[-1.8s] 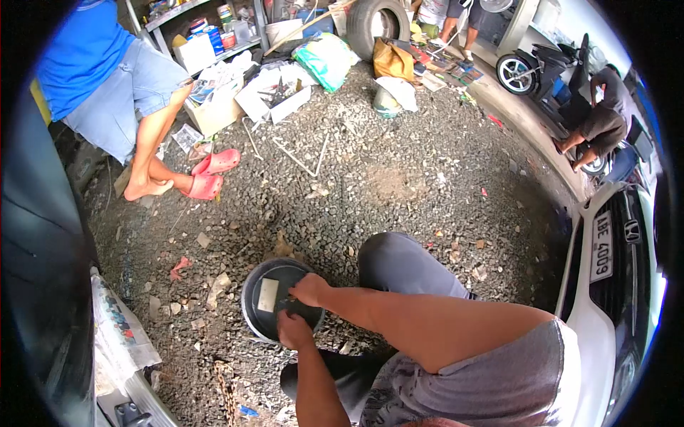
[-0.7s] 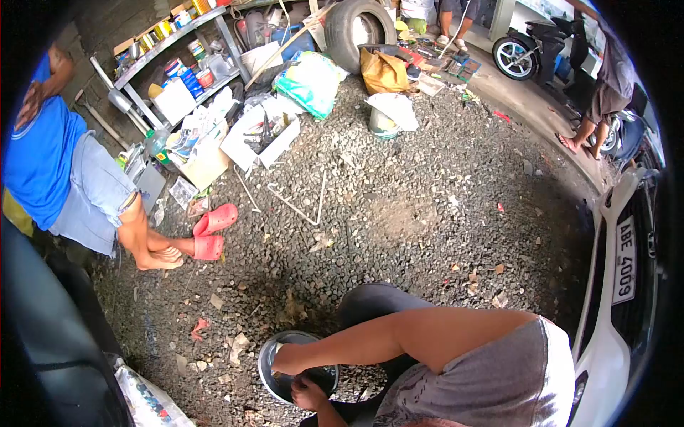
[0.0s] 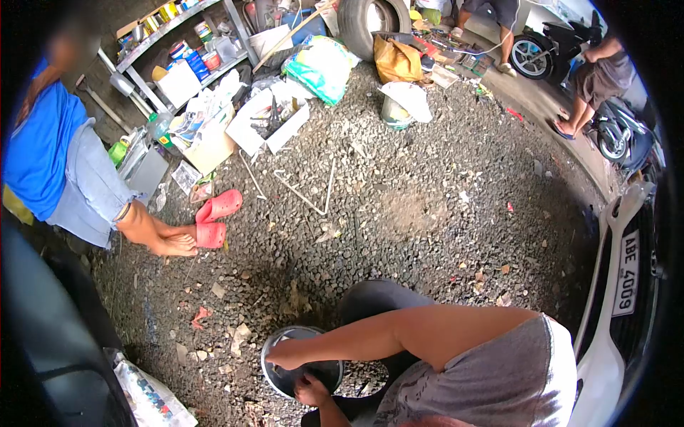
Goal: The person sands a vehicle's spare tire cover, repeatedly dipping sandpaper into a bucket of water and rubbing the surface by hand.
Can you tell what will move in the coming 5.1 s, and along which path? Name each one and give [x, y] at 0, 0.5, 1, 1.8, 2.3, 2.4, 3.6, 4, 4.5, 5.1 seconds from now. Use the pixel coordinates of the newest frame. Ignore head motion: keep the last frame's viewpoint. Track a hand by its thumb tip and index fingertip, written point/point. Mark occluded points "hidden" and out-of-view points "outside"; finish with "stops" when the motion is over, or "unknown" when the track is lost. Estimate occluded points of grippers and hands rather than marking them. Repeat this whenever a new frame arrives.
dark sandpaper sheet: hidden hidden hidden hidden hidden hidden [292, 371] [285, 380] [281, 385] [278, 373]
left hand: [306, 376]/[302, 380] [306, 375]/[302, 379] [306, 374]/[302, 379] [306, 374]/[302, 378] [305, 375]/[302, 378] [305, 375]/[302, 378] [305, 378]/[299, 380] [295, 393]/[280, 404] [295, 394]/[293, 401] [291, 389]/[299, 399]
right hand: [281, 365]/[273, 359] [281, 364]/[281, 363] [284, 366]/[281, 365] [284, 367]/[281, 366] [287, 366]/[285, 366] [287, 366]/[284, 366] [297, 361]/[296, 361] [283, 375]/[283, 370] [278, 383]/[265, 372] [296, 368]/[290, 368]

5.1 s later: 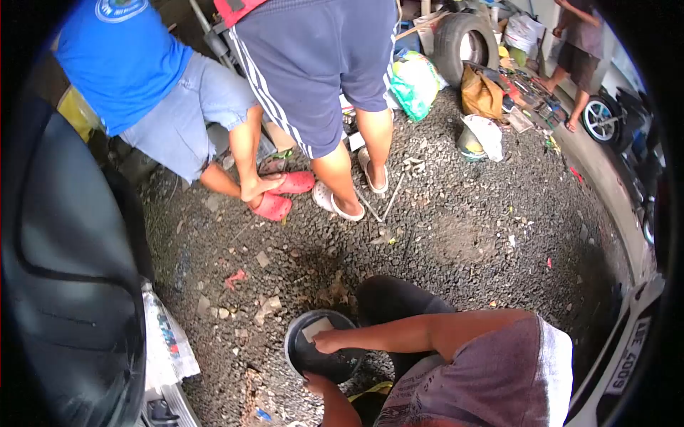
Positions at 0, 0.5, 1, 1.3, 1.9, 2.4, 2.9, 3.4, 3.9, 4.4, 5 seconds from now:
dark sandpaper sheet: [300, 349] [301, 340] hidden hidden hidden hidden hidden hidden [70, 359] [101, 374] hidden
right hand: [317, 350]/[309, 349] [299, 348]/[293, 337] [84, 397]/[43, 355] unknown

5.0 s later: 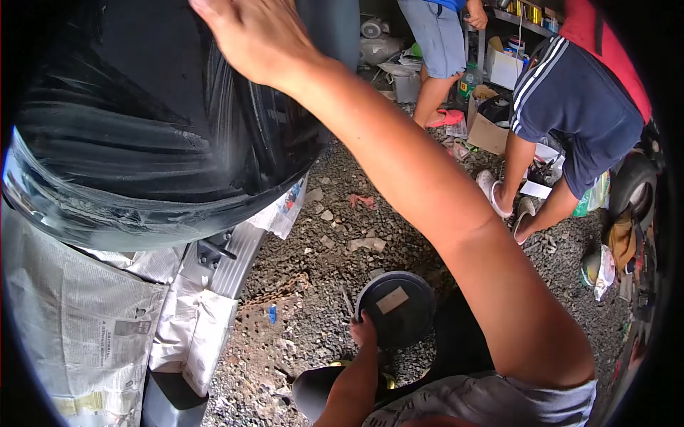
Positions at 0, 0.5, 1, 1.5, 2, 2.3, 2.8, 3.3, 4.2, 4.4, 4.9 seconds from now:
dark sandpaper sheet: hidden hidden hidden hidden hidden [324, 134] [318, 153] [301, 180] hidden hidden hidden
right hand: [189, 5]/outside [136, 109]/outside [70, 234]/[57, 89] unknown

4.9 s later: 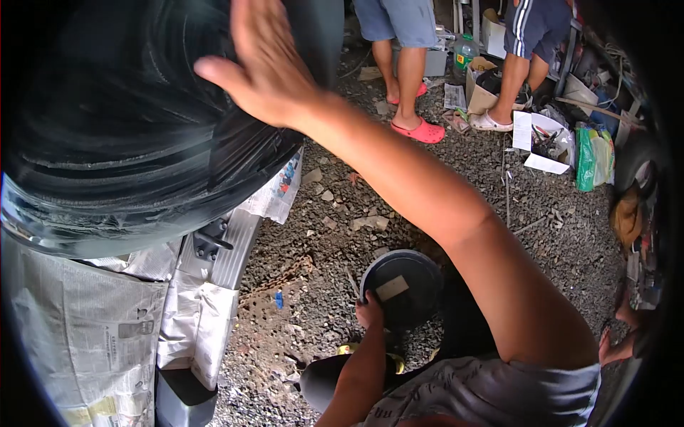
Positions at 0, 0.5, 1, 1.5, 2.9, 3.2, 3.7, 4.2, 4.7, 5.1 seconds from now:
dark sandpaper sheet: hidden hidden hidden hidden hidden [441, 288] [566, 307] [564, 307] hidden hidden
left hand: [368, 290]/[358, 299] [368, 291]/[361, 301] [368, 290]/[359, 300] [368, 290]/[356, 300] [363, 291]/[350, 297] [378, 330]/[352, 322] outside unknown
right hand: [197, 83]/outside [139, 106]/outside [135, 18]/outside [105, 72]/outside [400, 292]/[400, 290] [438, 295]/[435, 286] [572, 315]/[563, 296] [577, 319]/[566, 302] [486, 421]/[476, 396] outside

